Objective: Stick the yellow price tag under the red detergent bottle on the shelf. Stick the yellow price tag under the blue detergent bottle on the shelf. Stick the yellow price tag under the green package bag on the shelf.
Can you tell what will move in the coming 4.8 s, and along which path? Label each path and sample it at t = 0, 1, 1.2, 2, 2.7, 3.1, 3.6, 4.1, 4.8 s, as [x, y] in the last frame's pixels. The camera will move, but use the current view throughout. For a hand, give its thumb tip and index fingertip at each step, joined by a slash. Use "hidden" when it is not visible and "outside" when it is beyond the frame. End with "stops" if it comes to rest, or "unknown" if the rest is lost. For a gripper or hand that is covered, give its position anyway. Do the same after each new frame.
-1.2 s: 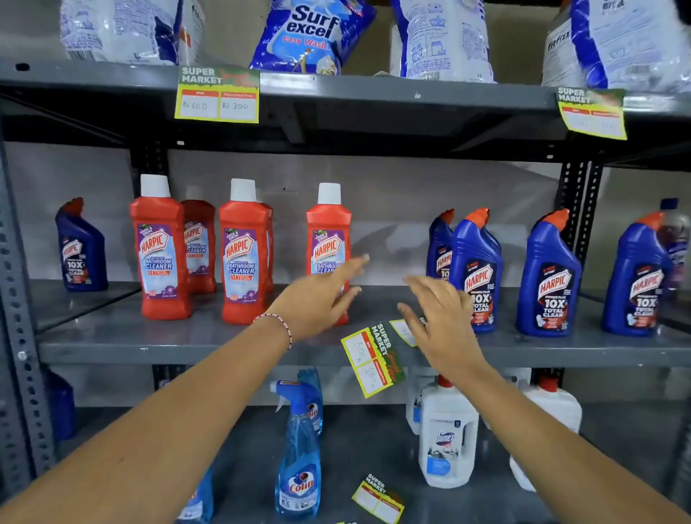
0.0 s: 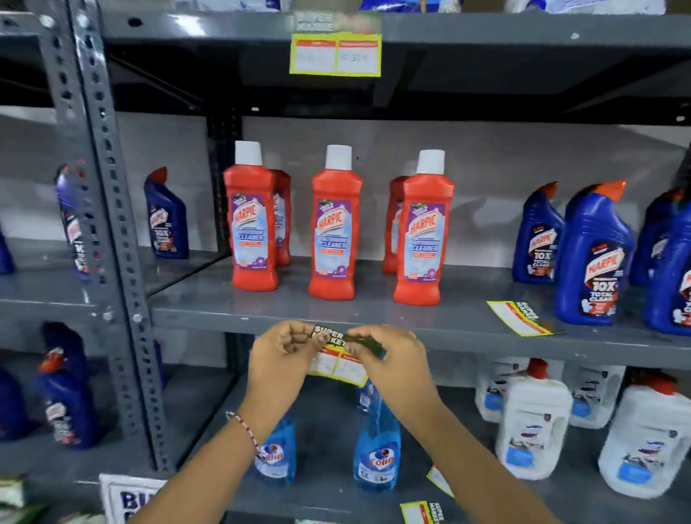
yellow supermarket price tag: [338, 357] [316, 343] stops
yellow supermarket price tag: [520, 318] [520, 318] [520, 318] [520, 307] [669, 371] stops
yellow supermarket price tag: [441, 481] [441, 481] [441, 481] [441, 481] [441, 481] [441, 481] [441, 481] [452, 479] [455, 486]
left hand: [323, 337]/[318, 338] [283, 306]/[284, 303] [372, 310]/[382, 305] [496, 299]/[506, 295] [650, 349]/[646, 360] [666, 350]/[653, 363] [628, 379]/[619, 389] [465, 473]/[467, 466] [453, 485]/[454, 489]
right hand: [351, 345]/[346, 335] [397, 324]/[379, 303] [464, 317]/[460, 298] [523, 316]/[529, 316] [690, 363]/[690, 355] outside outside [516, 490]/[512, 488] [472, 494]/[478, 485]

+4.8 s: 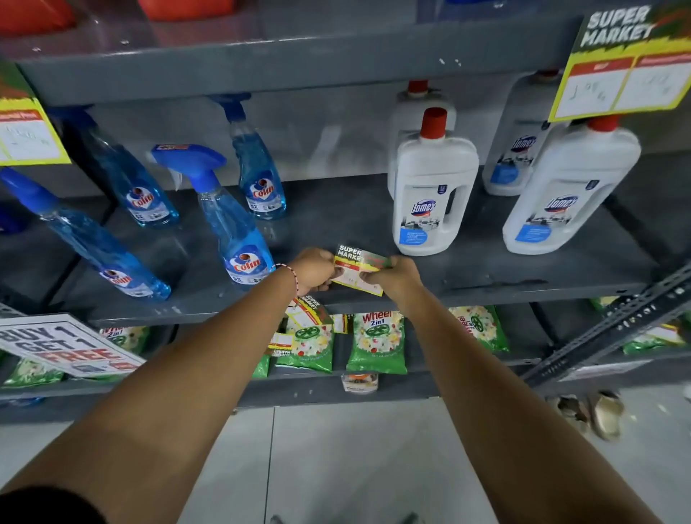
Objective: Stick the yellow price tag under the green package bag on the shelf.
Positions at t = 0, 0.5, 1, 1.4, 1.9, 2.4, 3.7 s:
yellow supermarket price tag: [360, 270] [442, 320] [480, 310] stops
yellow supermarket price tag: [310, 310] [310, 310] [310, 310] [310, 310] [325, 308] [269, 349] [200, 329]
left hand: [340, 273]/[338, 276] [437, 304]/[428, 313] [478, 300]/[463, 318] [444, 298]/[439, 300] [302, 307]/[306, 302] [246, 346]/[233, 356] [161, 323]/[145, 329]
right hand: [360, 278]/[372, 268] [458, 313]/[458, 305] [495, 299]/[505, 297] [494, 310]/[504, 319] [330, 317]/[329, 302] [270, 340]/[271, 329] [203, 313]/[233, 329]

